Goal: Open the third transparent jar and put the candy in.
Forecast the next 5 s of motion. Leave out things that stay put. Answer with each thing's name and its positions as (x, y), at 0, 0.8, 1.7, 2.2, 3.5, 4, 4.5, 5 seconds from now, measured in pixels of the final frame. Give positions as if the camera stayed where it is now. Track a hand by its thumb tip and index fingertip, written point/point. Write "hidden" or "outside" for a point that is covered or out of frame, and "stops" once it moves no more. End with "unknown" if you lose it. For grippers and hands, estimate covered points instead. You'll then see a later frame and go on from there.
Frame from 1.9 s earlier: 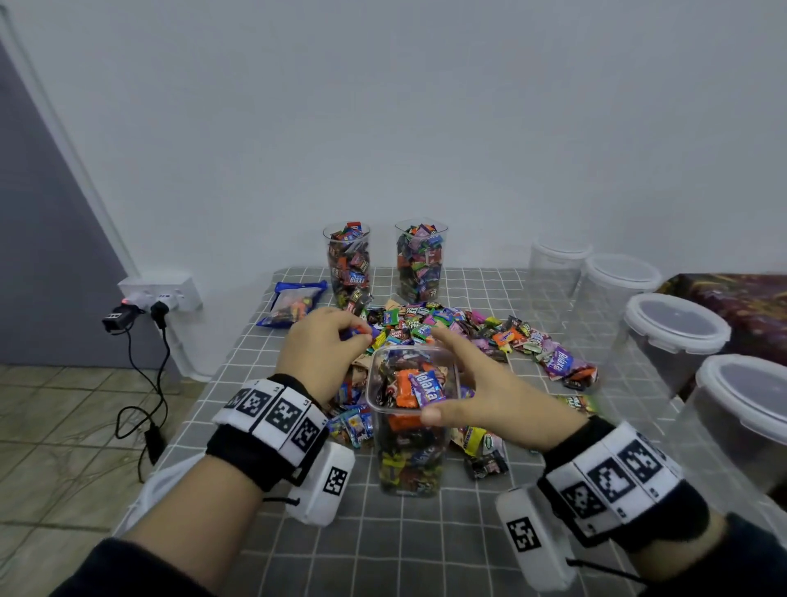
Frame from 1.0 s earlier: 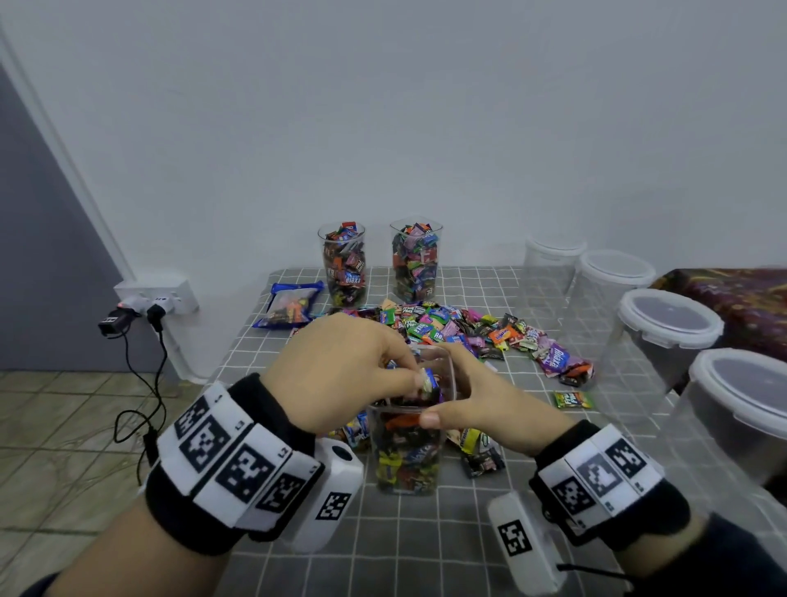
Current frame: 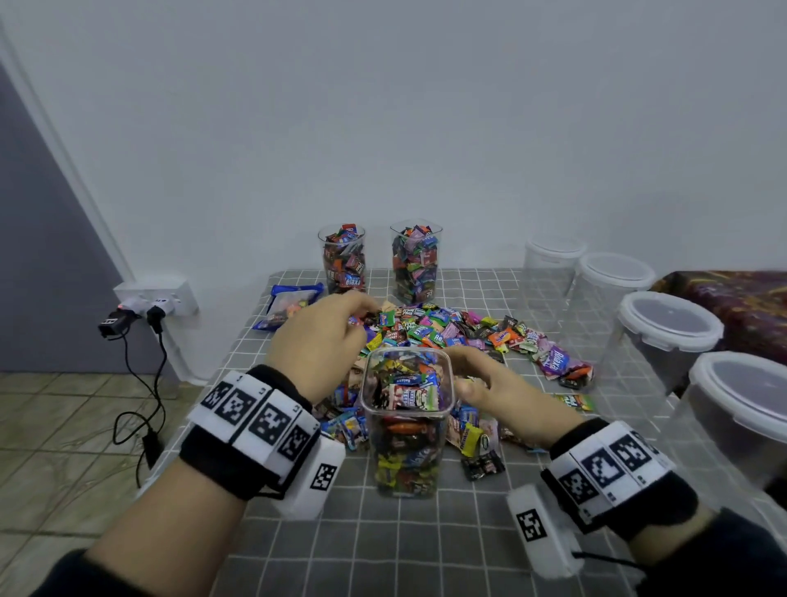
handful of wrapped candies: hidden hidden hidden hidden (362, 326) (381, 302) (406, 350) (425, 371)
left hand: (360, 320)/(380, 303) (365, 396)/(363, 364) (362, 370)/(360, 372) (365, 358)/(369, 357) (359, 325)/(362, 313) (382, 305)/(392, 295) (426, 362)/(435, 322) (435, 386)/(443, 364)
right hand: (447, 381)/(430, 354) (423, 438)/(423, 352) (441, 386)/(432, 378) (449, 376)/(443, 365) (402, 387)/(415, 371) (413, 435)/(415, 359) (416, 429)/(421, 358) (415, 428)/(420, 361)

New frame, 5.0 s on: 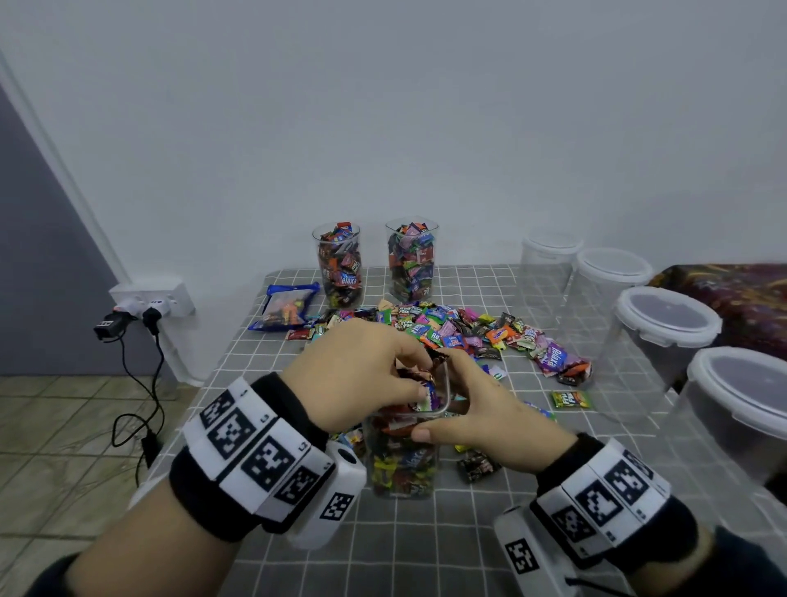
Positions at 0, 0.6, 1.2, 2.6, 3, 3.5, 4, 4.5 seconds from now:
handful of wrapped candies: (421, 370) (415, 381) (405, 375) (405, 375) (405, 375) (405, 375) hidden hidden
handful of wrapped candies: hidden hidden hidden hidden (464, 390) (442, 306) (391, 376) (402, 390)
handful of wrapped candies: hidden hidden hidden hidden hidden (345, 329) (357, 328) (389, 338)
left hand: (430, 387)/(438, 363) (428, 366)/(435, 373) (409, 368)/(396, 339) (348, 398)/(347, 404) (346, 369)/(343, 380) (340, 324)/(339, 335) (351, 320)/(351, 329) (386, 326)/(380, 334)
right hand: (410, 429)/(415, 361) (411, 432)/(414, 356) (422, 456)/(408, 361) (462, 413)/(447, 406) (468, 389)/(470, 395) (432, 313)/(446, 316) (409, 353)/(393, 331) (421, 438)/(420, 337)

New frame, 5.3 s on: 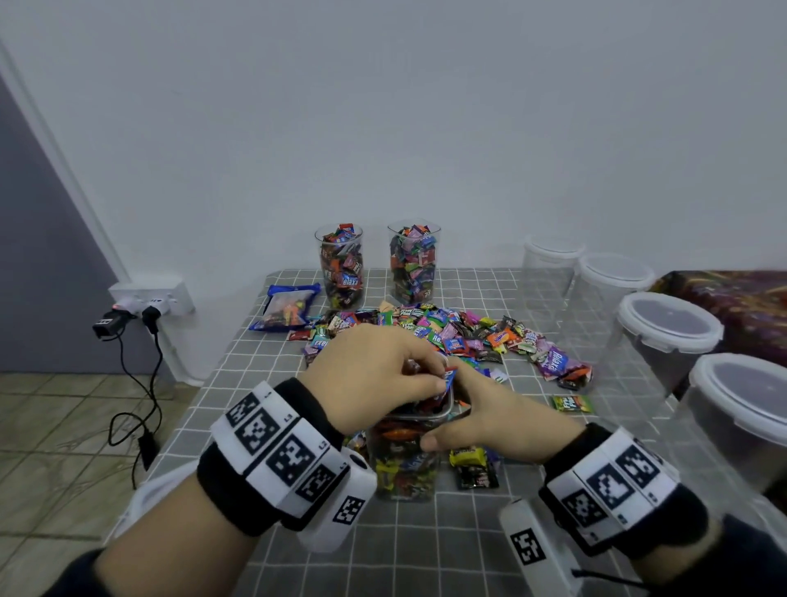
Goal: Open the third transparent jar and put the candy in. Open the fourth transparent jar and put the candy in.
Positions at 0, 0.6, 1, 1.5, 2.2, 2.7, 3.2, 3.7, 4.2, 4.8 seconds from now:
square transparent jar: (403, 446) (404, 444) (405, 436) (405, 432) (410, 420) (465, 267) (486, 256) (483, 268) (478, 255) (478, 255)
handful of wrapped candies: (409, 393) (409, 393) (409, 393) (399, 397) (402, 385) (460, 235) hidden hidden hidden hidden
left hand: (446, 378)/(449, 372) (436, 375)/(440, 378) (400, 399)/(406, 370) (413, 413)/(396, 331) (420, 442)/(400, 343) (483, 258)/(438, 212) (503, 244)/(462, 216) (498, 242)/(450, 218) (572, 265)/(528, 212) (552, 259)/(530, 246)
right hand: (416, 445)/(409, 366) (418, 446)/(411, 371) (422, 441)/(411, 369) (443, 402)/(435, 363) (464, 408)/(483, 369) stops

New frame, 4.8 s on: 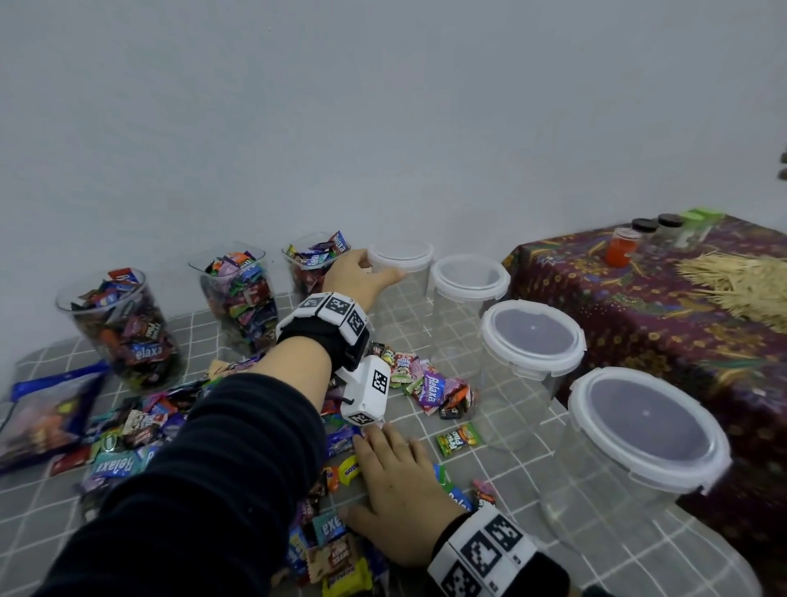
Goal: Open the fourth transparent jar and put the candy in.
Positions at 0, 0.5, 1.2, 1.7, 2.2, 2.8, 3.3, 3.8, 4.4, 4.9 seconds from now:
round transparent jar: (401, 298) (387, 301) (244, 441) outside outside outside outside outside outside outside
round white jar lid: (401, 254) (385, 253) (225, 336) (188, 596) outside (190, 588) outside outside outside outside
left hand: (403, 270)/(379, 256) (385, 269)/(361, 251) (175, 423)/(183, 337) outside/(148, 555) outside outside outside outside/(204, 487) outside/(258, 455) outside
right hand: (339, 501)/(352, 427) (339, 503)/(352, 425) (337, 501)/(353, 426) (336, 505)/(352, 428) (288, 439)/(303, 449) (196, 490)/(265, 505) (182, 508)/(244, 529) outside/(181, 548) outside/(190, 560) outside/(204, 551)

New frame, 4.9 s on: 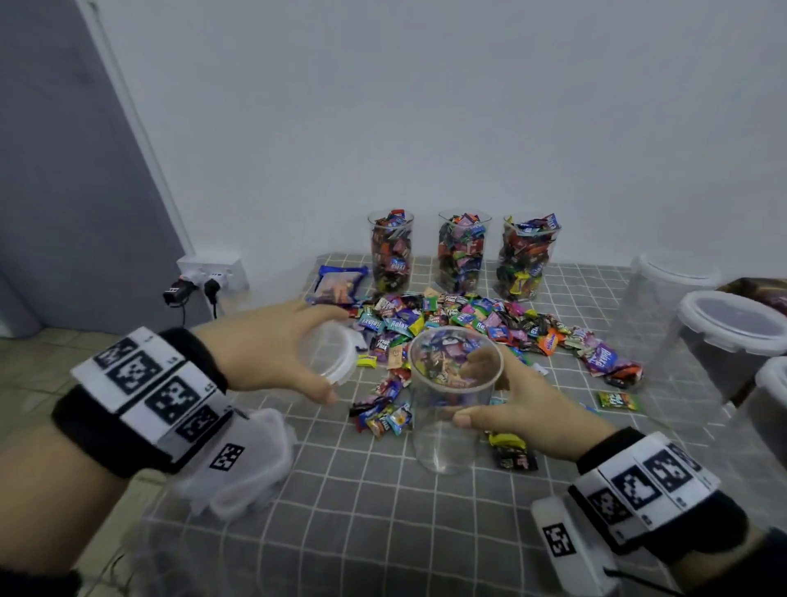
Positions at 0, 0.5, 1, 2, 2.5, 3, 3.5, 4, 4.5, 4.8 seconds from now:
round white jar lid: (332, 352) (267, 448) (313, 402) (293, 376) stops
left hand: (337, 408)/(353, 314) (267, 509)/(282, 391) (306, 447)/(320, 359) (405, 406)/(412, 415) (408, 409)/(407, 420) (434, 403)/(439, 402) (432, 377)/(425, 329) (449, 400)/(441, 336) (432, 379)/(441, 356) (428, 371)/(426, 369)
right hand: (445, 423)/(455, 353) (450, 418)/(458, 359) (448, 417)/(459, 359) (504, 415)/(480, 405) (592, 450)/(602, 450) (510, 392)/(515, 395) (508, 350)/(511, 338) (461, 385)/(472, 335) (464, 390)/(464, 357) (486, 374)/(475, 366)

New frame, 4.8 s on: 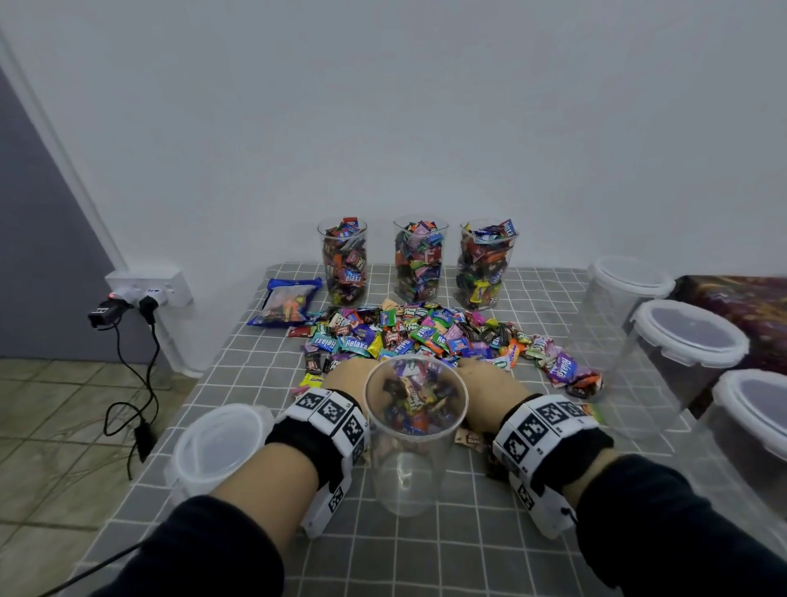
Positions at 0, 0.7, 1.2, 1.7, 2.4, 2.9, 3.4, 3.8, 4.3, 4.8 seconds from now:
round transparent jar: (412, 438) (412, 438) (412, 438) (412, 438) (414, 433) (428, 416) (429, 423) (428, 423) (427, 415) (427, 415)
handful of wrapped candies: hidden (467, 354) (429, 349) (426, 371) (411, 486) (426, 468) stops
handful of wrapped candies: hidden hidden hidden hidden hidden (395, 282) (435, 352) (425, 451) stops
left hand: (388, 394)/(386, 390) (389, 368)/(386, 369) (395, 363)/(387, 366) (394, 363)/(386, 369) (390, 360)/(379, 371) (400, 296)/(402, 302) (436, 354)/(452, 339) (439, 336)/(453, 312) (370, 365)/(352, 343) (392, 442)/(357, 364)
right hand: (448, 393)/(437, 384) (467, 351)/(454, 346) (435, 357)/(407, 339) (417, 379)/(406, 354) (405, 451)/(424, 356) (415, 425)/(443, 338) (414, 427)/(434, 343) (418, 427)/(440, 334) (470, 436)/(473, 354) (489, 471)/(490, 374)

